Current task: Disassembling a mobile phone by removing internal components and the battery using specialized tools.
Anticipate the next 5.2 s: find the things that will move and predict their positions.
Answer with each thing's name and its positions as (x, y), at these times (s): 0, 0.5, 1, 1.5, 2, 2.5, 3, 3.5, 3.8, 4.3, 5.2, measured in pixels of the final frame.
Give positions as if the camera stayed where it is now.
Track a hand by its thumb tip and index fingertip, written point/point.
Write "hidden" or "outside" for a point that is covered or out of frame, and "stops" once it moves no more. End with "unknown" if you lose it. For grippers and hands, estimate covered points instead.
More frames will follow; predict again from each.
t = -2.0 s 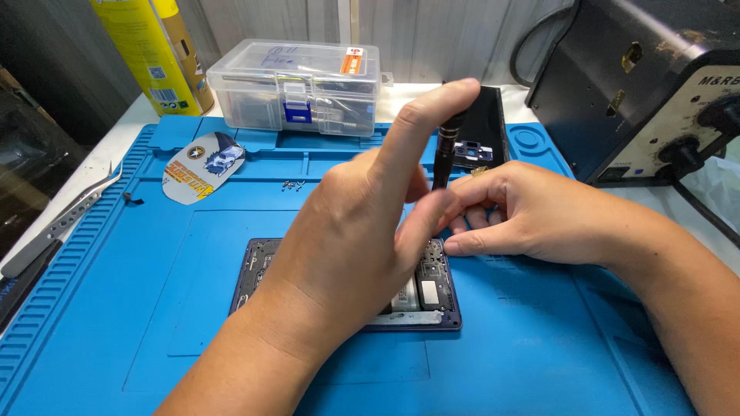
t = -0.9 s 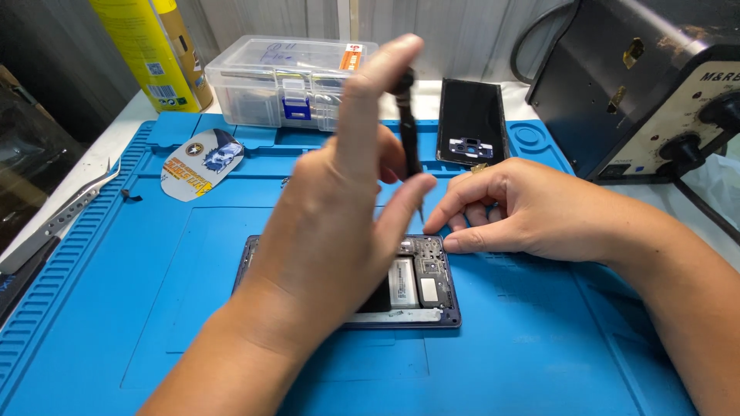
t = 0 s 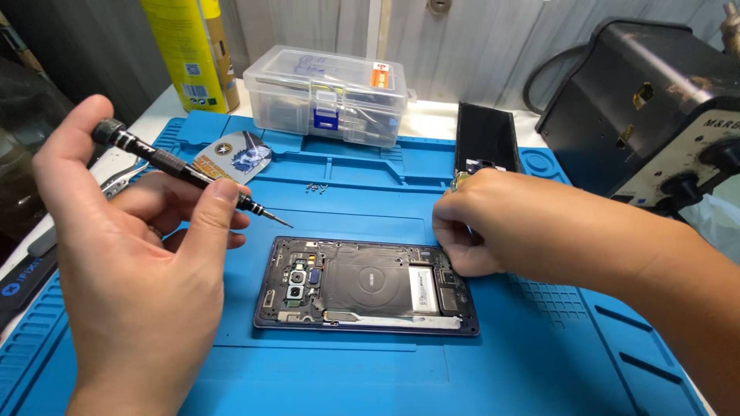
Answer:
black precision screwdriver: (191, 176) (186, 175) (186, 179) (179, 183) (354, 174) (465, 199) (487, 207) (485, 201) (480, 195) (475, 202) (285, 114)
left hand: (228, 196)/(107, 107) (224, 197)/(89, 102) (224, 200)/(91, 98) (220, 206)/(84, 101) (368, 214)/(311, 61) (456, 230)/(460, 96) (494, 243)/(525, 117) (490, 224)/(515, 118) (468, 218)/(502, 110) (468, 234)/(491, 111) (306, 118)/(283, 103)
right hand: (464, 262)/(475, 266) (450, 254)/(466, 235) (351, 182)/(360, 175) (341, 174)/(343, 175) (432, 236)/(424, 238) (456, 237)/(457, 238) (457, 247)/(469, 242) (467, 246)/(452, 241) (458, 244)/(437, 232) (453, 244)/(452, 240) (451, 247)/(442, 242)

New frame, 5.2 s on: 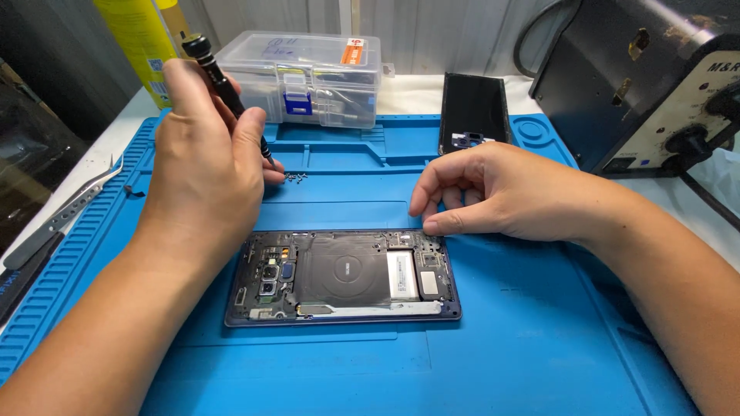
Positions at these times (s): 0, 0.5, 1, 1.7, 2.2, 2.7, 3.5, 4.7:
black precision screwdriver: (234, 104) (388, 170) (441, 201) (474, 200) (472, 201) (475, 202) (463, 201) (239, 108)
left hand: (258, 106)/(228, 92) (396, 193)/(331, 43) (447, 233)/(436, 94) (455, 236)/(508, 102) (468, 228)/(508, 102) (456, 234)/(514, 105) (446, 235)/(489, 100) (265, 110)/(234, 99)
right hand: (430, 229)/(422, 224) (431, 228)/(427, 224) (447, 227)/(443, 221) (456, 228)/(461, 222) (460, 239)/(457, 221) (453, 236)/(467, 224) (450, 229)/(457, 221) (430, 230)/(421, 226)

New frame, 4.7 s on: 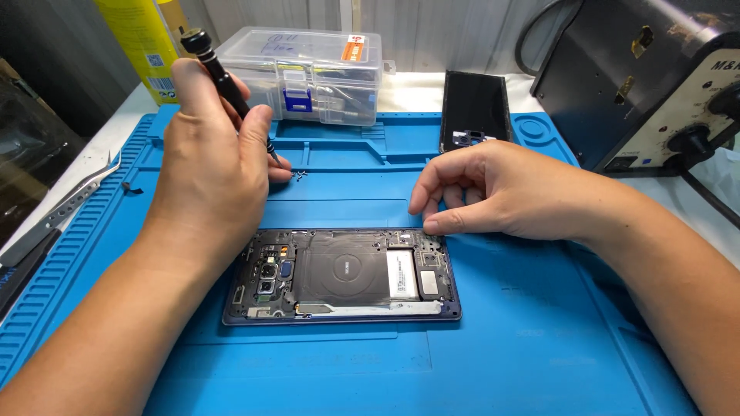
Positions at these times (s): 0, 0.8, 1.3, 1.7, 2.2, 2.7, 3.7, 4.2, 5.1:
black precision screwdriver: (239, 104) (422, 225) (476, 234) (456, 221) (448, 216) (453, 213) (447, 217) (291, 138) (338, 171)
left hand: (266, 107)/(234, 95) (437, 252)/(392, 120) (470, 282)/(503, 132) (470, 256)/(471, 120) (446, 254)/(454, 113) (449, 240)/(467, 109) (446, 257)/(463, 104) (341, 153)/(226, 57) (374, 198)/(269, 66)
right hand: (430, 227)/(421, 223) (437, 228)/(428, 225) (459, 223)/(465, 215) (441, 229)/(439, 208) (444, 228)/(447, 229) (452, 229)/(446, 230) (439, 226)/(450, 226) (420, 225)/(409, 210) (423, 222)/(412, 213)

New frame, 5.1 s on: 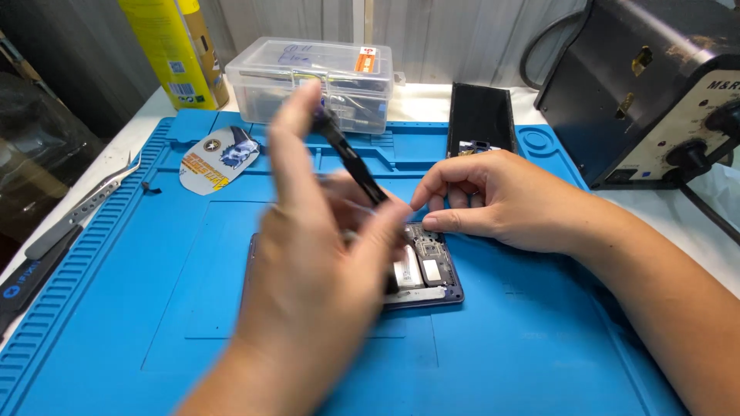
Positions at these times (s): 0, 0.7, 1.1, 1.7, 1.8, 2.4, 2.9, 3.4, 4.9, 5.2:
black precision screwdriver: (361, 176) (337, 165) (252, 110) (119, 258) (126, 254) (187, 245) (243, 237) (135, 255) hidden hidden
black wireless charging coil cover: (328, 266) (328, 266) (328, 266) (328, 266) (328, 266) (328, 266) (328, 266) (328, 266) (324, 268) (340, 238)
left hand: (391, 202)/(303, 82) (369, 189)/(286, 79) (280, 124)/(248, 99) (131, 267)/(112, 262) (135, 266)/(105, 239) (279, 237)/(298, 228) (215, 264)/(191, 236) (159, 247)/(159, 223) (256, 226)/(278, 205) (267, 181)/(277, 154)
right hand: (432, 227)/(421, 219) (429, 227)/(417, 217) (428, 226)/(416, 217) (426, 226)/(416, 218) (426, 226)/(415, 218) (425, 264)/(410, 233) (428, 321)/(395, 230) (418, 317)/(391, 228) (383, 323)/(371, 228) (394, 225)/(385, 210)

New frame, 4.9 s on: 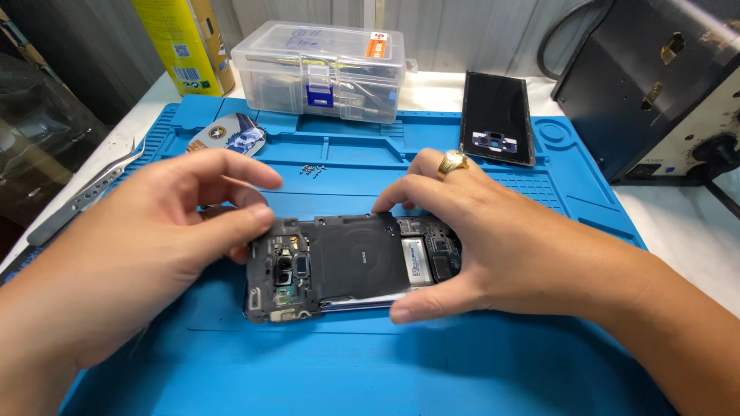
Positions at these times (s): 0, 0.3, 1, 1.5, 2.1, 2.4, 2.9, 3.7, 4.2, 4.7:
black precision screwdriver: hidden hidden hidden hidden (216, 232) (215, 223) (213, 205) stops
black wireless charging coil cover: (331, 263) (349, 233) (453, 103) (424, 147) (409, 152) stops
small black loudspeaker module: (441, 251) (441, 251) (441, 251) (441, 251) (441, 251) (441, 251) (441, 251) (441, 249) (472, 239) (502, 209)
left hand: (261, 216)/(284, 195) (272, 170)/(283, 140) (230, 201)/(228, 193) (257, 185)/(266, 172) (191, 232)/(182, 215) (304, 274)/(285, 199) (364, 329)/(349, 241) (365, 331)/(348, 246) (372, 332)/(350, 242) (373, 332)/(351, 243)
right hand: (392, 324)/(381, 221) (407, 220)/(398, 203) (486, 129)/(498, 111) (465, 165)/(468, 164) (436, 189)/(422, 176) (427, 218)/(389, 222) (417, 212)/(400, 223) (415, 184)/(419, 216) (494, 229)/(487, 189) (525, 198)/(507, 160)

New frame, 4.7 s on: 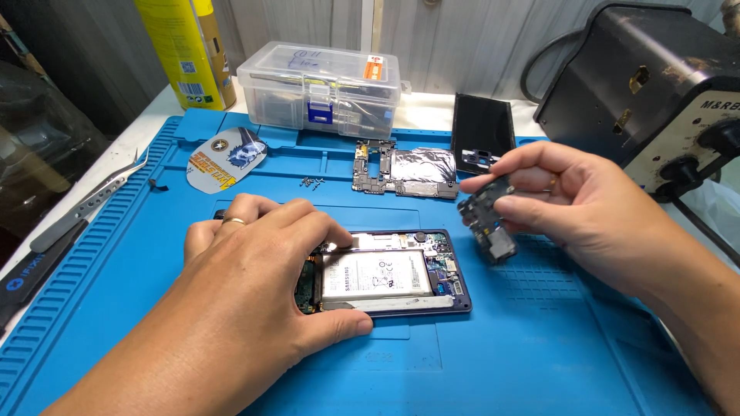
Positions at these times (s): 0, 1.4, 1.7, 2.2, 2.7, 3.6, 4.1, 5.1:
black precision screwdriver: (219, 215) (219, 215) (219, 215) (219, 215) (219, 215) (219, 215) (219, 215) (204, 269)
small black loudspeaker module: (488, 220) (484, 221) (509, 207) (447, 264) (419, 182) (408, 159) (447, 223) (453, 164)
left hand: (368, 336)/(348, 252) (433, 319)/(388, 233) (381, 299)/(352, 238) (408, 214)/(401, 190) (393, 199)/(393, 178) (347, 202)/(359, 187) (349, 221)/(365, 208) (210, 286)/(184, 254)
right hand: (509, 210)/(492, 175) (505, 212)/(495, 182) (526, 185)/(508, 153) (469, 212)/(455, 169) (472, 216)/(459, 164) (470, 230)/(458, 162) (484, 251)/(469, 183) (418, 295)/(391, 262)

